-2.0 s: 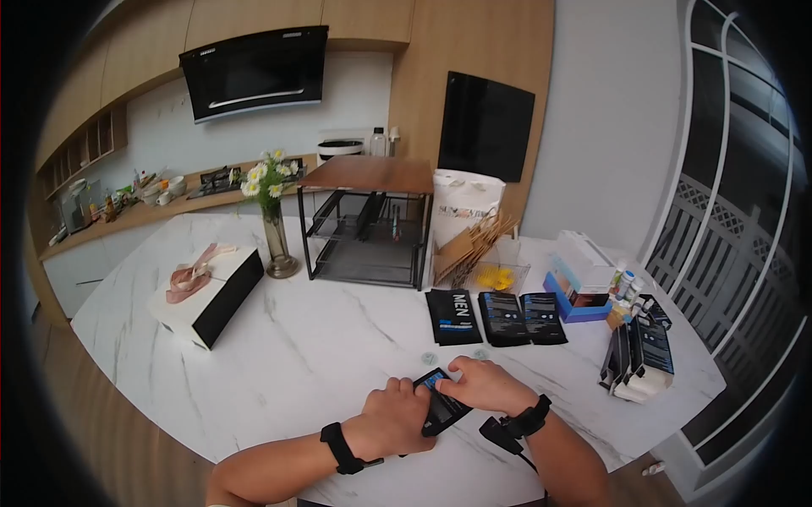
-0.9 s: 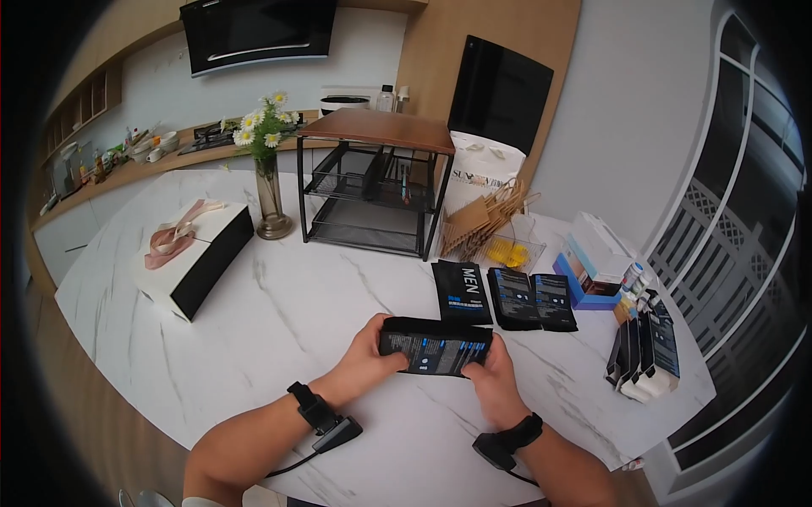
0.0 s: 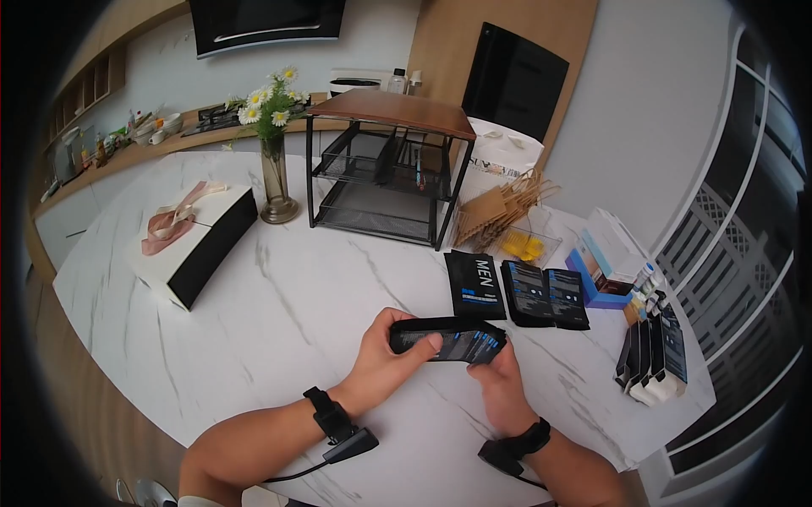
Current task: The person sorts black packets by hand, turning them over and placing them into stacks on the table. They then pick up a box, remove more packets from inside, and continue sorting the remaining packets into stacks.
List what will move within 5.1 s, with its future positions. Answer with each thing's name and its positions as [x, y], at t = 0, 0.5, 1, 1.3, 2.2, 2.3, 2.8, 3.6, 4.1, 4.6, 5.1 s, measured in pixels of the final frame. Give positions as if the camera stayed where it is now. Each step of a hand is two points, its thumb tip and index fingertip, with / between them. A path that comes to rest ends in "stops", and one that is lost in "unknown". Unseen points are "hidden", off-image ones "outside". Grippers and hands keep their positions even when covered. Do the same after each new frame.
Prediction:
stack of black packets: [448, 341] [444, 351] [441, 349] [441, 349] [446, 353] [446, 353] [453, 387] [445, 356] [424, 349] [432, 343] [418, 340]
left hand: [434, 341]/[422, 329] [405, 322]/[410, 335] [405, 317]/[406, 337] [407, 314]/[403, 337] [408, 328]/[411, 339] [409, 328]/[412, 343] [452, 389]/[453, 385] [431, 338]/[455, 350] [409, 338]/[432, 352] [422, 339]/[444, 350] [397, 335]/[430, 343]
right hand: [470, 367]/[477, 331] [468, 369]/[471, 341] [464, 366]/[470, 341] [461, 363]/[469, 338] [465, 358]/[473, 342] [465, 358]/[471, 346] [476, 362]/[475, 349] [450, 390]/[490, 349] [413, 409]/[440, 380] [412, 402]/[443, 375] [409, 406]/[437, 368]

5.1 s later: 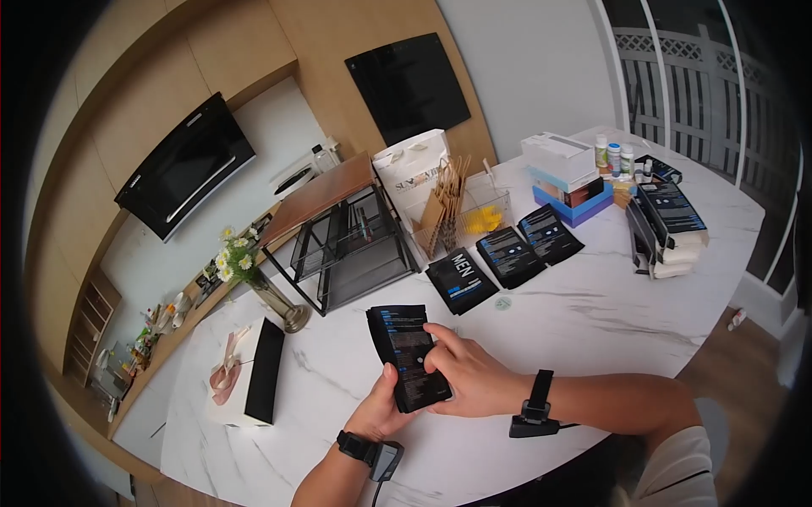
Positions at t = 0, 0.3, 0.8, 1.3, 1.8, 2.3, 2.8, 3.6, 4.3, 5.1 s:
stack of black packets: [409, 356] [416, 373] [414, 374] [417, 373] [417, 372] [436, 372] [439, 388] [413, 373] [381, 372] [364, 371]
left hand: [382, 362]/[427, 351] [390, 378]/[434, 369] [392, 378]/[438, 372] [417, 393]/[438, 375] [424, 392]/[437, 377] [437, 399]/[448, 383] [436, 404]/[450, 397] [420, 386]/[422, 377] [378, 374]/[383, 365] [362, 373]/[377, 369]
right hand: [436, 406]/[434, 368] [437, 424]/[439, 378] [439, 423]/[437, 377] [436, 413]/[439, 378] [439, 395]/[449, 329] [441, 362]/[440, 344] [445, 364]/[451, 361] [444, 383]/[440, 360] [444, 402]/[446, 385] [462, 361]/[448, 352]

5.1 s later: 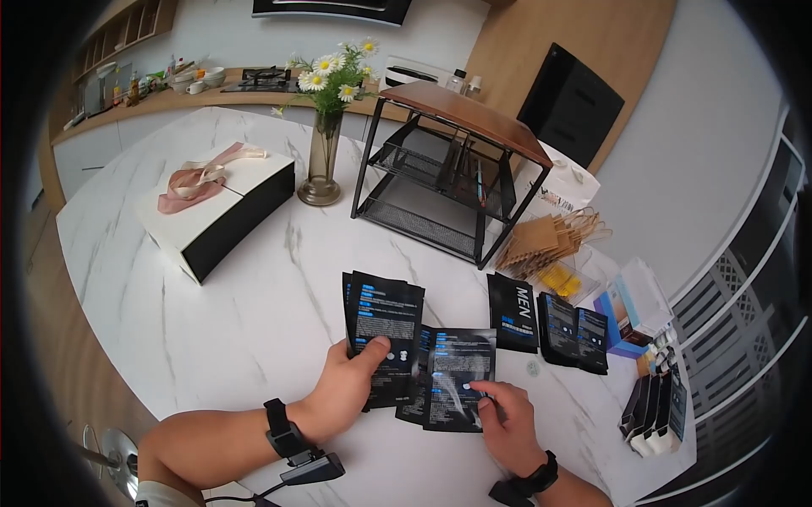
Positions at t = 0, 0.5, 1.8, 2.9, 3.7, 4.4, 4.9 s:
stack of black packets: [384, 337] [409, 366] [431, 389] [420, 384] [389, 344] [379, 339] [367, 330]
left hand: [385, 340]/[398, 344] [417, 375]/[423, 369] [431, 404]/[436, 397] [428, 401]/[432, 395] [402, 353]/[406, 345] [387, 341]/[400, 341] [376, 332]/[397, 336]
right hand: [484, 401]/[479, 383] [466, 422]/[477, 410] [443, 447]/[451, 434] [442, 453]/[444, 431] [456, 437]/[460, 418] [484, 419]/[483, 412] [457, 437]/[445, 422]

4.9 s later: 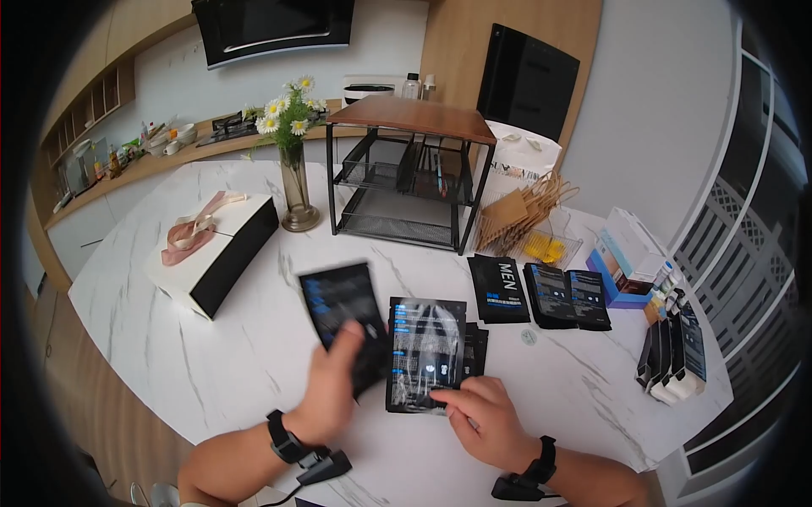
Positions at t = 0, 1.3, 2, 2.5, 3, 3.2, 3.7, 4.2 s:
stack of black packets: [348, 323] [374, 341] [369, 327] [434, 366] [425, 363] [414, 351] [421, 360] [409, 349]
left hand: [353, 323]/[377, 325] [370, 335]/[390, 338] [373, 333]/[382, 326] [414, 385]/[397, 340] [416, 389]/[392, 345] [409, 384]/[383, 340] [407, 386]/[391, 347] [405, 387]/[386, 341]
right hand: [454, 411]/[436, 397] [474, 395]/[468, 381] [461, 389]/[464, 368] [568, 387]/[573, 374] [436, 364]/[433, 365] [400, 359]/[401, 352] [484, 333]/[481, 335] [410, 347]/[405, 340]

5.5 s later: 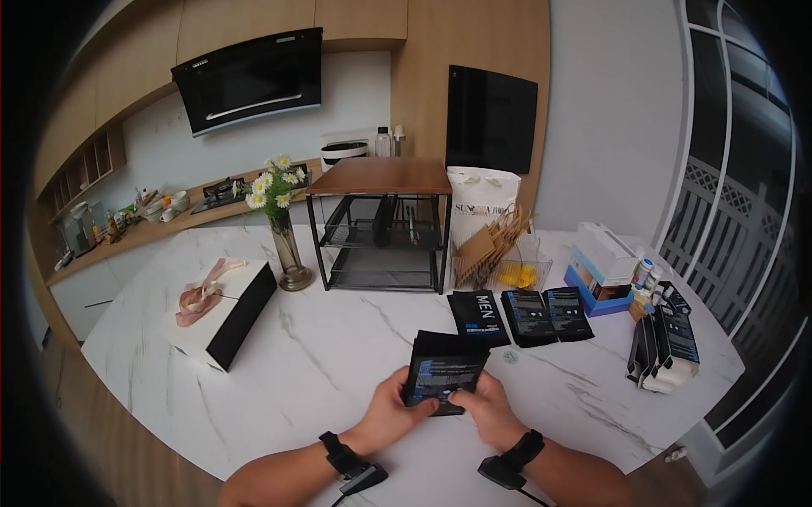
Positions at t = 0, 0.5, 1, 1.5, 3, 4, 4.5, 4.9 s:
stack of black packets: [445, 371] [430, 376] [434, 374] [430, 382] stops
left hand: [439, 401]/[435, 377] [405, 386]/[406, 357] [422, 378]/[405, 361] [387, 359]/[398, 370] [396, 370]/[401, 377] stops
right hand: [451, 396]/[447, 373] [455, 387]/[463, 355] [459, 382]/[459, 365] [450, 394]/[448, 372] [455, 398]/[455, 383] [453, 392]/[454, 377] stops

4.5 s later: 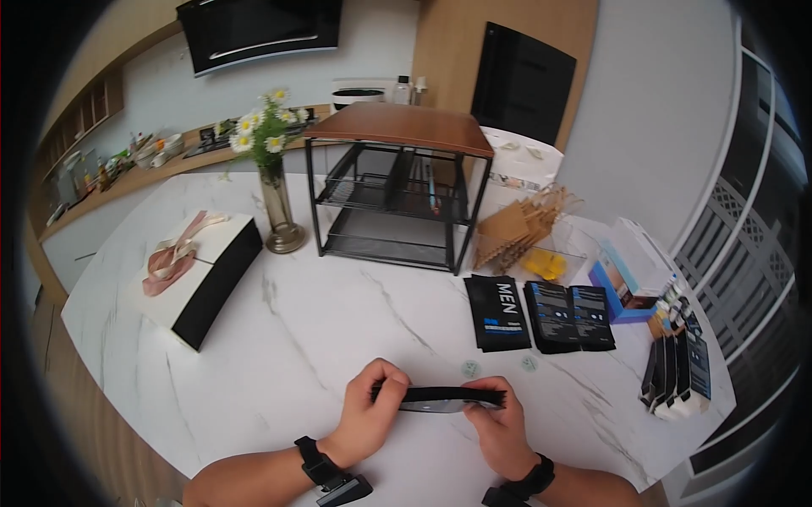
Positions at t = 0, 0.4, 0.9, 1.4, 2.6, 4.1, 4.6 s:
left hand: [399, 376]/[402, 386] [400, 380]/[405, 387] [398, 377]/[405, 386] [397, 374]/[402, 388] [404, 375]/[403, 383] [387, 370]/[405, 384] [386, 366]/[402, 382]

